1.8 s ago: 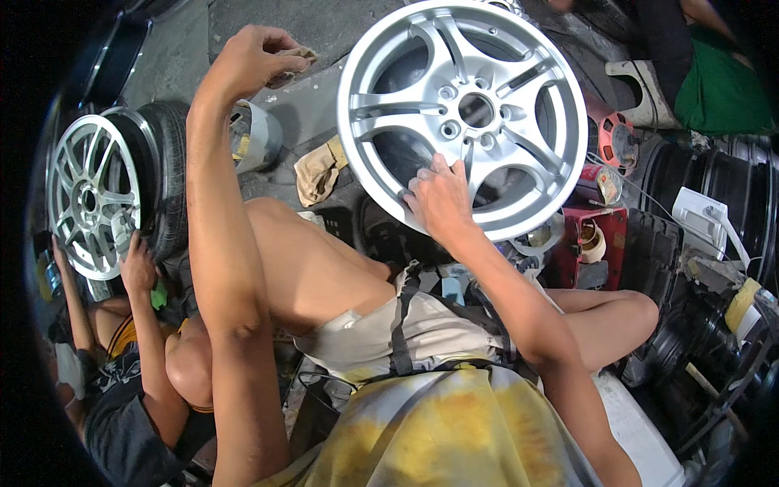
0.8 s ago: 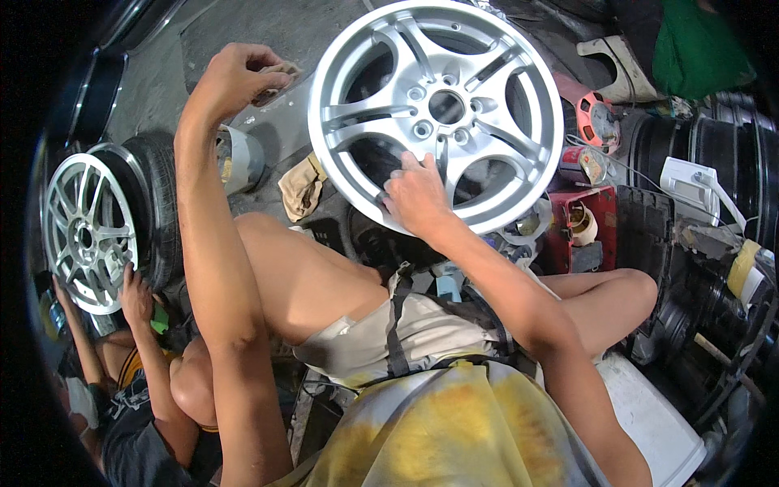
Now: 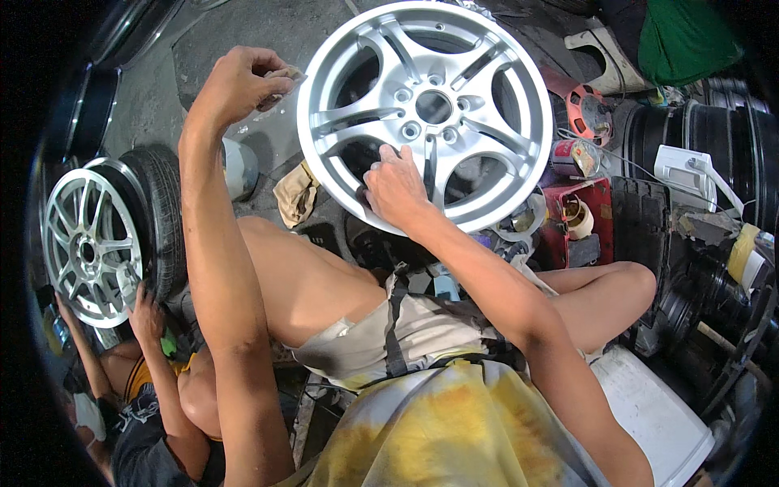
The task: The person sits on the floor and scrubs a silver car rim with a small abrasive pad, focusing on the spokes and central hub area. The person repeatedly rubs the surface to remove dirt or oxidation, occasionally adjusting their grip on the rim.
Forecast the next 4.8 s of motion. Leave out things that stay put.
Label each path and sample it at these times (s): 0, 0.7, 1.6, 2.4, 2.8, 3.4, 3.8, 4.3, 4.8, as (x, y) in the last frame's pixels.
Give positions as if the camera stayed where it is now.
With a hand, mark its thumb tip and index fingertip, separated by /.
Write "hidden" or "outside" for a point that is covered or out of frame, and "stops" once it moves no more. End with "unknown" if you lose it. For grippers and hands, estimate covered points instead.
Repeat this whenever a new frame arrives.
small beige rag: (280, 80) (282, 81) (290, 93) (330, 171) (345, 198) (342, 196) hidden hidden hidden
small dark abrasive pad: hidden hidden hidden (496, 208) (494, 209) (546, 183) (521, 219) (509, 212) (499, 195)
left hand: (287, 84)/(283, 78) (291, 85)/(286, 80) (299, 91)/(293, 88) (360, 174)/(364, 172) (358, 192)/(354, 182) (354, 194)/(354, 178) (358, 127)/(357, 125) (420, 65)/(371, 80) (449, 42)/(403, 51)
right hand: (371, 196)/(381, 190) (371, 192)/(379, 190) (369, 187)/(379, 182) (478, 203)/(490, 200) (479, 204)/(488, 202) (534, 182)/(541, 174) (518, 224)/(520, 221) (507, 214)/(508, 212) (496, 195)/(508, 186)

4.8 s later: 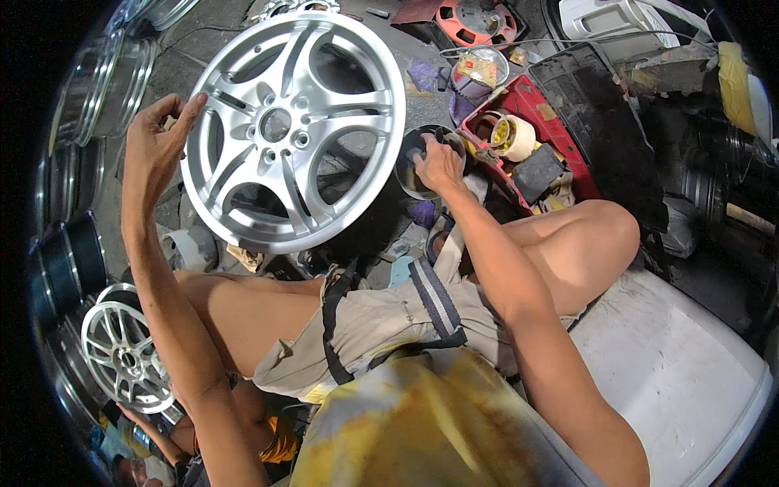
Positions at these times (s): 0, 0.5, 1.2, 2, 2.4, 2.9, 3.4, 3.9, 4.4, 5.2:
small beige rag: hidden hidden hidden hidden hidden hidden hidden hidden (280, 222) (241, 216)
small dark abrasive pad: (420, 153) (436, 157) (459, 156) (449, 153) (427, 161) (430, 155) (439, 155) (440, 180) stops
left hand: (202, 97)/(189, 127) (217, 93)/(200, 117) (232, 95)/(217, 114) (203, 120)/(192, 143) (198, 139)/(187, 163) (200, 135)/(189, 156) (208, 126)/(196, 137) (224, 179)/(225, 170) (305, 241)/(305, 224) (281, 223)/(282, 220)
right hand: (416, 155)/(427, 139) (431, 148)/(433, 142) (461, 150)/(456, 144) (441, 155)/(443, 149) (429, 159)/(432, 156) (429, 162)/(430, 155) (435, 161)/(443, 153) (433, 187)/(438, 184) (441, 193)/(450, 186) (441, 192)/(450, 184)

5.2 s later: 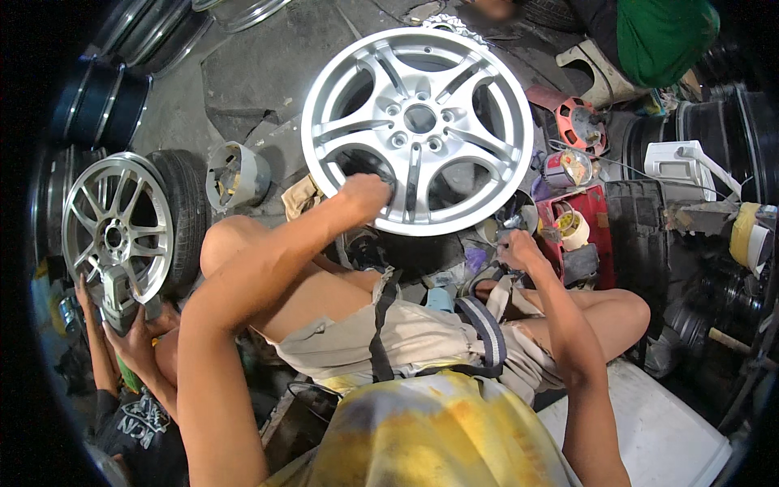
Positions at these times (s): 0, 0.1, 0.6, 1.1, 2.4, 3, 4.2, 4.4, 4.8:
small beige rag: (329, 174) (326, 170) (465, 219) (462, 252) (313, 102) (377, 189) stops
small dark abrasive pad: (503, 239) (503, 236) (505, 255) hidden hidden hidden hidden hidden hidden
left hand: (363, 203)/(364, 200) (353, 195)/(354, 191) (470, 222)/(481, 207) (439, 252)/(440, 246) (302, 113)/(312, 102) (364, 186)/(373, 183) (368, 188)/(369, 186) stops
right hand: (497, 248)/(505, 245) (498, 245)/(505, 243) (508, 247)/(500, 253) (470, 256)/(460, 260) (382, 208)/(383, 209) stops

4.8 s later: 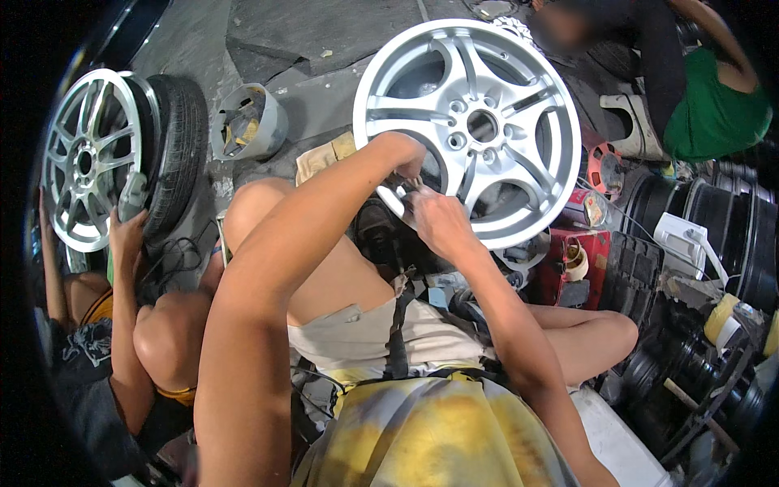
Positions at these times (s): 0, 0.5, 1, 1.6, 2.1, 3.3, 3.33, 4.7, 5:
small beige rag: (407, 181) (404, 182) (398, 181) (396, 182) (404, 185) hidden hidden (444, 272) (448, 274)
small dark abrasive pad: hidden hidden hidden hidden hidden (528, 229) (533, 229) (467, 154) (458, 145)
left hand: (401, 173)/(396, 173) (403, 175)/(400, 174) (399, 175)/(396, 174) (396, 174)/(396, 173) (400, 181)/(398, 175) (412, 191)/(414, 183) (408, 186)/(410, 178) (449, 267)/(453, 260) (452, 266)/(455, 261)
right hand: (418, 204)/(418, 204) (420, 207)/(420, 206) (416, 202)/(414, 201) (415, 203)/(415, 202) (420, 208)/(419, 207) (524, 225)/(521, 214) (526, 225)/(523, 214) (460, 152)/(464, 145) (454, 142)/(454, 137)

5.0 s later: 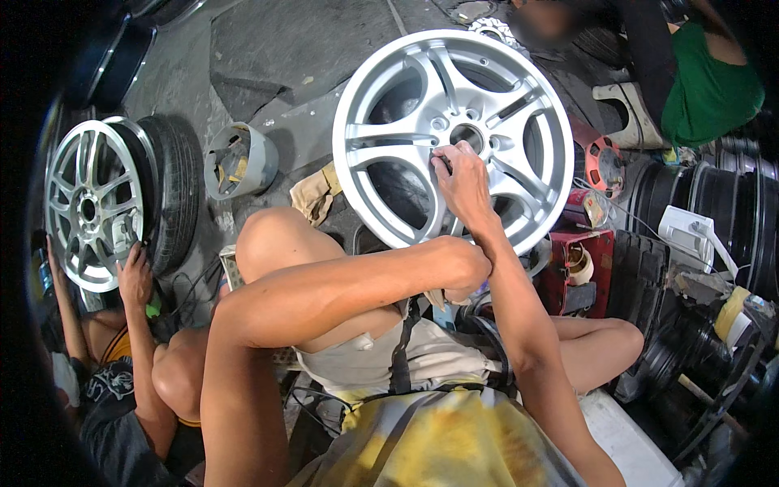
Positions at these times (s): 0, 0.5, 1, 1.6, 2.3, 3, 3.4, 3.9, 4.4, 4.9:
small beige rag: (443, 296) (441, 295) (439, 294) (439, 292) (435, 288) (436, 282) (431, 240) (425, 189) (419, 144) (423, 148)
small dark abrasive pad: (444, 162) (441, 155) (442, 157) (442, 154) (444, 159) (442, 157) (447, 161) (455, 167) (529, 210) (528, 229)
left hand: (446, 288)/(450, 281) (442, 288)/(447, 282) (441, 288)/(447, 279) (439, 283)/(443, 278) (440, 274)/(449, 271) (439, 267)/(443, 262) (445, 266)/(447, 261) (439, 243)/(442, 238) (437, 171)/(435, 155) (432, 181)/(429, 164)
right hand: (439, 160)/(440, 154) (438, 150)/(437, 151) (438, 151)/(438, 149) (439, 151)/(439, 150) (440, 155)/(439, 154) (439, 153)/(439, 154) (440, 152)/(440, 153) (453, 158)/(453, 157) (519, 200)/(518, 198) (519, 221)/(519, 218)

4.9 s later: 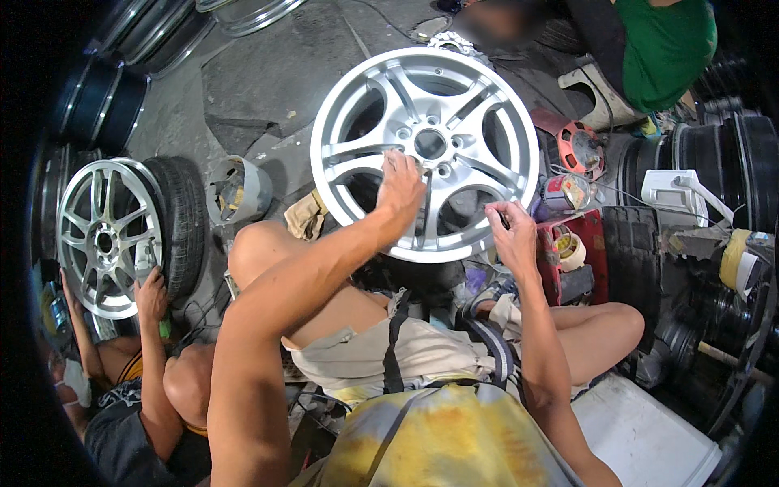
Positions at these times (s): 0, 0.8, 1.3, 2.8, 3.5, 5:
small beige rag: (394, 159) (438, 236) hidden (402, 198) (430, 231) (520, 166)
small dark abrasive pad: (503, 217) (541, 214) (534, 238) (519, 190) (476, 211) hidden
left hand: (406, 188)/(402, 173) (441, 236)/(427, 225) (379, 156)/(388, 145) (446, 179)/(441, 172) (479, 217)/(469, 212) (422, 242)/(426, 234)
right hand: (491, 210)/(492, 208) (530, 217)/(530, 209) (526, 246)/(529, 244) (516, 200)/(512, 188) (484, 219)/(488, 210) (516, 171)/(527, 180)

